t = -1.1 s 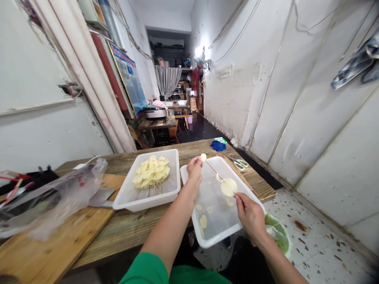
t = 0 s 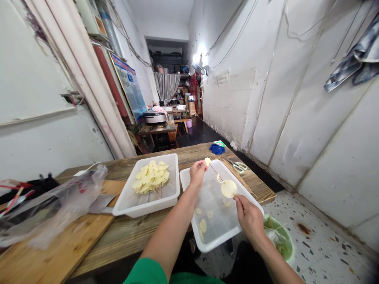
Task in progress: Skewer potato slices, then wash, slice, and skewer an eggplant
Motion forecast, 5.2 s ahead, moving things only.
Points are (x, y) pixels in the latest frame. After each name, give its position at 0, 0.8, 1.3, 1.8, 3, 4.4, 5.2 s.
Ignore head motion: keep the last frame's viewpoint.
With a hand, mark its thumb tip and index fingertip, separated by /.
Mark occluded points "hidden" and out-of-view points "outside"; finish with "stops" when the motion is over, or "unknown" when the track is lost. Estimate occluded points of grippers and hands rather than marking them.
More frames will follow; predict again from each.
bamboo skewer with potato slices: (224, 184) (222, 184) (221, 187) (237, 176) (229, 179) (225, 187) (224, 187)
small round potato slice: (207, 161) (203, 164) (203, 166) (219, 195) hidden hidden hidden
oval potato slice: (203, 226) (203, 226) (203, 226) (203, 226) hidden (199, 169) (199, 168)
left hand: (208, 161)/(206, 162) (204, 161)/(203, 163) (202, 162)/(201, 164) (221, 192)/(216, 189) (201, 218)/(199, 208) (198, 167)/(197, 166) (198, 167)/(196, 166)
right hand: (238, 198)/(234, 197) (236, 198)/(232, 198) (234, 200)/(231, 198) (248, 195)/(243, 194) (240, 196)/(235, 195) (239, 198)/(237, 202) (239, 198)/(236, 201)

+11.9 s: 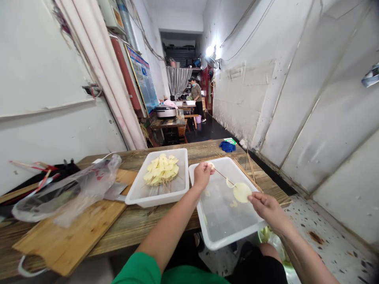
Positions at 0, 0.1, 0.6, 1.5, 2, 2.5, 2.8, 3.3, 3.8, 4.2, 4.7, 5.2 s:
bamboo skewer with potato slices: (235, 186) (236, 187) (235, 187) (237, 187) (239, 178) (239, 177) (237, 178) (236, 178) (240, 177) (241, 175) (241, 177) (234, 181)
oval potato slice: (211, 166) (211, 165) (210, 165) (212, 166) (228, 161) (225, 159) (225, 163) (224, 163) (230, 162) (232, 160) (231, 161) (222, 168)
small round potato slice: hidden hidden hidden hidden hidden hidden hidden hidden hidden hidden (220, 172) (212, 160)
left hand: (213, 164)/(212, 166) (213, 164)/(211, 165) (207, 164)/(208, 164) (211, 164)/(210, 165) (210, 168)/(212, 167) (234, 176)/(235, 168) (233, 173)/(229, 175) (234, 171)/(233, 173) (225, 170)/(225, 171) (212, 180)/(207, 176) (218, 176)/(217, 175) (215, 161)/(212, 161)
right hand: (247, 196)/(251, 206) (247, 195)/(252, 207) (248, 198)/(249, 207) (249, 197)/(251, 206) (247, 190)/(247, 197) (252, 188)/(254, 198) (248, 188)/(248, 197) (245, 188)/(247, 198) (248, 187)/(249, 197) (250, 187)/(249, 195) (250, 187)/(248, 196) (245, 190)/(250, 201)

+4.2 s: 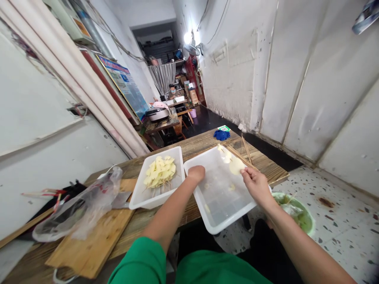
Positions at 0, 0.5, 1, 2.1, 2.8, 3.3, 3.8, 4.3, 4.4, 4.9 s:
bamboo skewer with potato slices: (232, 160) (231, 163) (226, 167) stops
oval potato slice: (220, 148) (219, 149) (213, 158) (212, 158) (210, 157) stops
small round potato slice: hidden (214, 162) (204, 152) stops
left hand: (208, 171)/(203, 168) (214, 166)/(212, 165) (207, 152)/(205, 152) (205, 153)/(205, 152) (203, 153)/(203, 153) (201, 151)/(201, 153) (202, 153)/(201, 153) (201, 154)/(201, 154) stops
right hand: (241, 170)/(242, 178) (241, 171)/(242, 179) (237, 174)/(244, 183) (237, 174)/(244, 183) (236, 175)/(241, 182) (234, 175)/(240, 181) (235, 180)/(233, 178) (235, 177)/(236, 180) (234, 175)/(238, 180) (234, 175)/(241, 179)

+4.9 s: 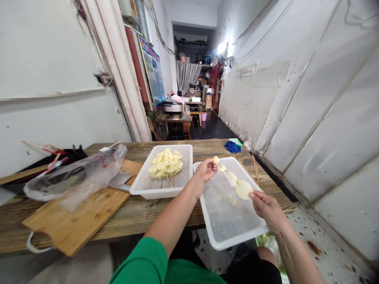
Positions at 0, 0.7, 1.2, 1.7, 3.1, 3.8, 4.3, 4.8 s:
bamboo skewer with potato slices: (237, 183) (237, 181) (237, 183) (234, 181) (245, 177) stops
oval potato slice: (223, 168) (223, 166) (223, 168) (223, 166) (238, 159) stops
small round potato slice: (216, 160) (217, 159) (218, 161) (216, 158) (235, 152) stops
left hand: (214, 160)/(212, 161) (213, 155)/(216, 159) (217, 159)/(217, 162) (220, 161)/(220, 162) (208, 229)/(208, 211) (200, 223)/(202, 218) (209, 231)/(204, 224) (234, 208)/(217, 213)

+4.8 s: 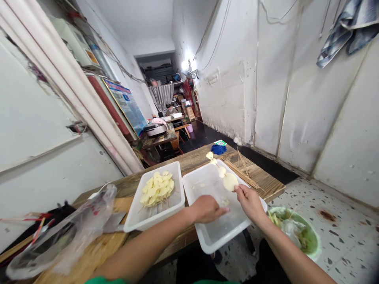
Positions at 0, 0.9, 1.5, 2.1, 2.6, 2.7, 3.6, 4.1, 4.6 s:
bamboo skewer with potato slices: (226, 176) (223, 178) (222, 179) (221, 179) (219, 183) (219, 184) (222, 182) (223, 182) (234, 172)
oval potato slice: (214, 162) (210, 165) (209, 165) (212, 170) (207, 176) (207, 176) (210, 174) (211, 173) (226, 160)
small round potato slice: (210, 155) (206, 159) (204, 159) (202, 159) (198, 166) (197, 167) (200, 165) (204, 165) (220, 154)
left hand: (227, 207)/(214, 218) (215, 168)/(221, 168) (205, 164)/(209, 163) (208, 165)/(212, 165) (193, 163)/(200, 159) (192, 163)/(199, 160) (197, 163)/(204, 162) (201, 163)/(209, 164) (224, 185)/(225, 186)
right hand: (235, 185)/(236, 196) (232, 188)/(235, 199) (233, 188)/(233, 198) (232, 188)/(232, 197) (231, 191)/(232, 201) (230, 192)/(231, 202) (233, 188)/(236, 198) (234, 187)/(237, 197) (244, 185)/(243, 192)

